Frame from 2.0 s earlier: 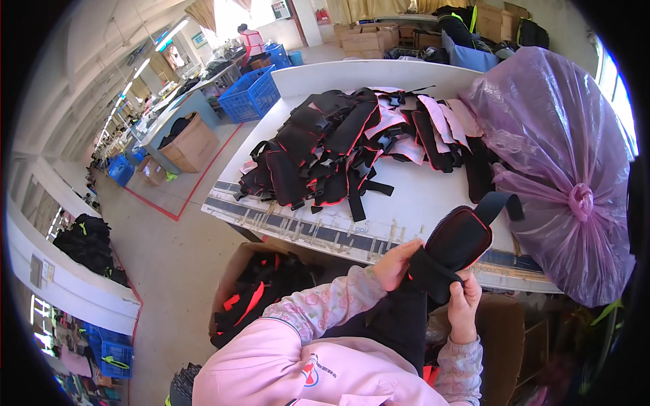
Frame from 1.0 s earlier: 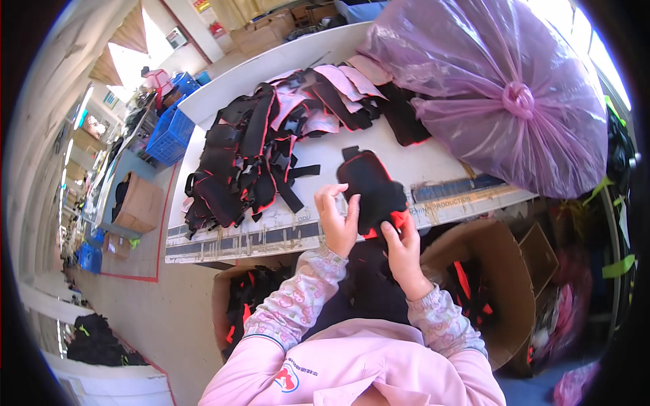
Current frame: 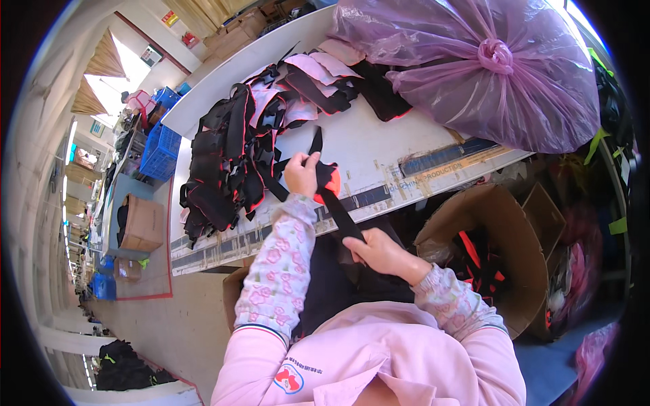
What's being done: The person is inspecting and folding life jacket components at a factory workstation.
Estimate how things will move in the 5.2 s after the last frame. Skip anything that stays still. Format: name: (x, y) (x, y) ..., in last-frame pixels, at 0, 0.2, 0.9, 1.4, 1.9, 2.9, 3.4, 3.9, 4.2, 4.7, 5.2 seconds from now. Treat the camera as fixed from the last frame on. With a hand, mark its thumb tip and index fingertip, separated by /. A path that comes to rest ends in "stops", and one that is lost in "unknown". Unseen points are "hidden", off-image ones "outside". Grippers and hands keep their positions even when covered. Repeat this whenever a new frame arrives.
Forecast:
black padded strap piece with orange lining: (327, 188) (338, 183) (460, 287) hidden hidden hidden hidden hidden hidden hidden hidden
black padded strap piece with orange lining: (383, 95) (383, 95) (383, 95) (378, 118) (364, 178) (364, 179) (370, 175) (379, 188) (372, 187) (387, 191) (385, 198)
left hand: (322, 154)/(314, 163) (316, 131)/(307, 142) (351, 182)/(350, 187) (341, 185)/(344, 187) (380, 204)/(375, 197) (378, 206)/(375, 198) (360, 202)/(355, 187) (367, 200)/(375, 186) (356, 192)/(361, 192) (366, 195)/(373, 196) (345, 205)/(359, 197)
right hand: (349, 241)/(362, 258) (363, 260)/(379, 280) (451, 224)/(449, 218) (373, 163)/(370, 156) (393, 224)/(387, 197) (389, 197)/(393, 198) (386, 185)/(385, 183) (399, 186)/(398, 183) (390, 189)/(390, 184) (406, 183)/(398, 180) (400, 185)/(399, 184)

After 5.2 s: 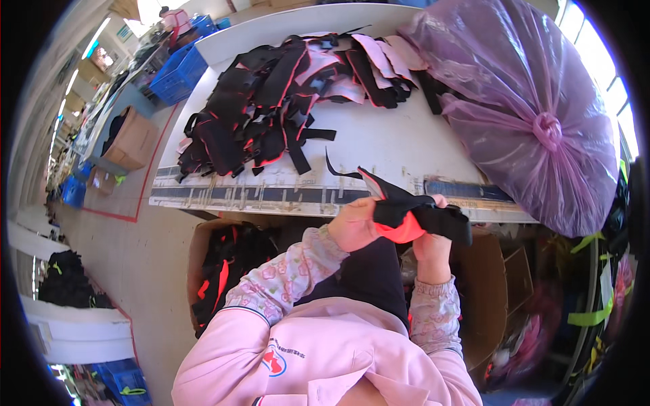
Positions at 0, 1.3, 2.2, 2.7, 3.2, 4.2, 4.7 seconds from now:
black padded strap piece with orange lining: (404, 211) (400, 193) (369, 190) (349, 176) (428, 314) hidden hidden
black padded strap piece with orange lining: (280, 77) (280, 77) (280, 77) (280, 77) (287, 73) (395, 186) (386, 182)
left hand: (371, 206)/(387, 203) (386, 175)/(382, 189) (390, 187)/(383, 187) (356, 113)/(343, 114) (304, 107)/(283, 85) (377, 219)/(382, 208) (390, 229)/(388, 209)
right hand: (426, 206)/(425, 204) (406, 215)/(389, 208) (370, 222)/(392, 202) (374, 275)/(369, 276) (457, 262)/(459, 257) (385, 209)/(389, 190) (396, 212)/(399, 207)

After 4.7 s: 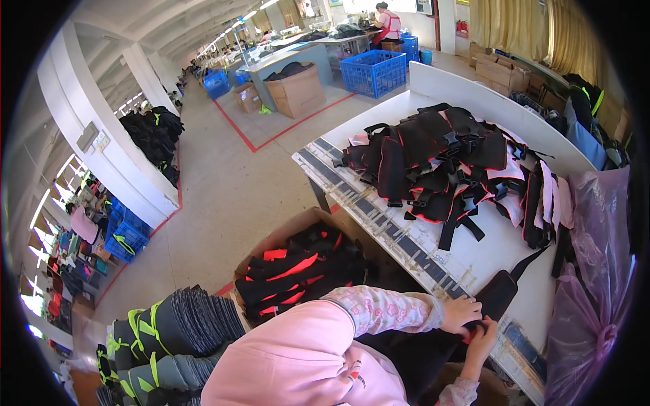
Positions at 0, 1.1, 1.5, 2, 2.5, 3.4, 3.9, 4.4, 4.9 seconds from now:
black padded strap piece with orange lining: (493, 300) (499, 315) (502, 316) (503, 309) (493, 308) (496, 313) (483, 317) (459, 279) (422, 405)
left hand: (465, 336)/(476, 321) (490, 321)/(498, 324) (492, 310)/(498, 311) (485, 286)/(491, 298) (493, 281)/(499, 300) (498, 305)/(500, 300) (499, 313)/(492, 318) (500, 213)/(491, 212) (518, 241)/(509, 239)
right hand: (480, 328)/(484, 326) (512, 331)/(515, 329) (521, 330)/(518, 316) (513, 330)/(508, 333) (513, 327)/(504, 327) (487, 330)/(499, 327) (474, 325)/(496, 324) (439, 376)/(427, 383) outside

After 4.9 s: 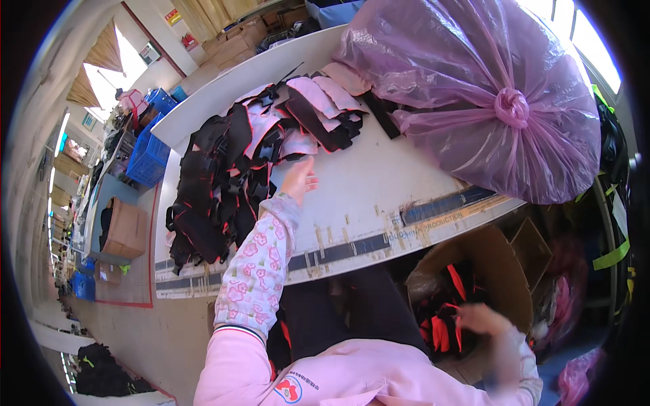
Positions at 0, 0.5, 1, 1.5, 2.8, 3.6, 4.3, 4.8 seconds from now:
black and pink padded strap piece: (346, 78) (346, 78) (346, 78) (358, 66) (362, 248) (380, 249) (386, 284) (383, 299)
bunch of pink and black padded pieces: (315, 106) (348, 96) (334, 143) (337, 131) (343, 128) stops
left hand: (348, 155)/(344, 158) (340, 138)/(315, 131) (333, 187)/(334, 176) (359, 203)/(354, 177) (379, 269)/(371, 243) (371, 253)/(367, 243) (364, 254)/(376, 255) (402, 257)/(406, 257)
right hand: (467, 334)/(468, 327) (363, 96)/(377, 77) (350, 146)/(360, 133) (399, 122)/(400, 123) (390, 268)/(387, 254) (395, 242)/(395, 239) (403, 253)/(407, 255) (448, 256)/(435, 252)

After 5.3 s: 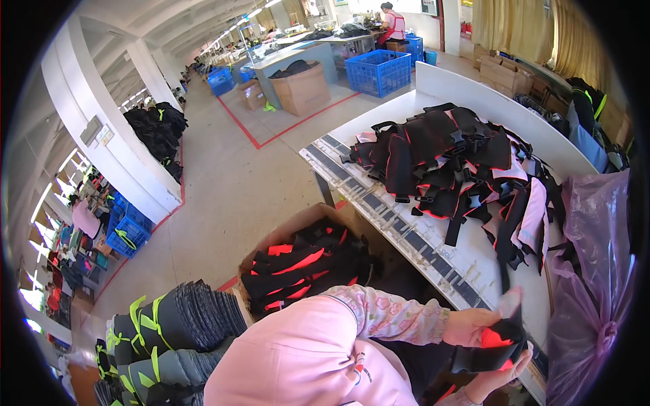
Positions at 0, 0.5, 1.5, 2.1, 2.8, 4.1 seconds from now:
black and pink padded strap piece: (502, 340) (501, 345) (503, 336) (504, 328) (482, 345) hidden
black padded strap piece with orange lining: (510, 223) (510, 223) (510, 223) (510, 223) (510, 223) (473, 266)
left hand: (502, 313)/(511, 327) (516, 316)/(513, 329) (507, 339)/(502, 335) (518, 318)/(509, 319) (534, 258)/(530, 255) (459, 298)/(463, 295)
right hand: (523, 355)/(527, 343) (523, 356)/(522, 342) (490, 343)/(519, 336) (489, 335)/(510, 337) outside (457, 315)/(463, 313)

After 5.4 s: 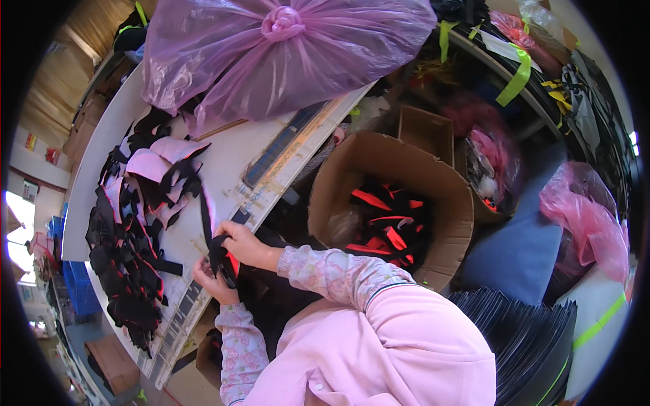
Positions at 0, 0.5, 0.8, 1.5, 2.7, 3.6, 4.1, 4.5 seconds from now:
black padded strap piece with orange lining: (217, 249) (228, 240) (225, 242) (240, 230) (228, 218) (226, 228) (226, 230) (364, 251)
left hand: (216, 263)/(209, 256) (220, 265)/(229, 244) (204, 265)/(208, 259) (205, 264)/(206, 250) (199, 233)/(208, 247) (192, 214)/(193, 222) (157, 200)/(157, 206) (171, 185)/(177, 195)
right hand: (223, 244)/(219, 239) (238, 226)/(238, 226) (226, 242)/(235, 237) (232, 230)/(230, 228) (236, 216)/(224, 238) (234, 267)/(241, 260) (334, 277)/(330, 281) (401, 259)/(400, 250)

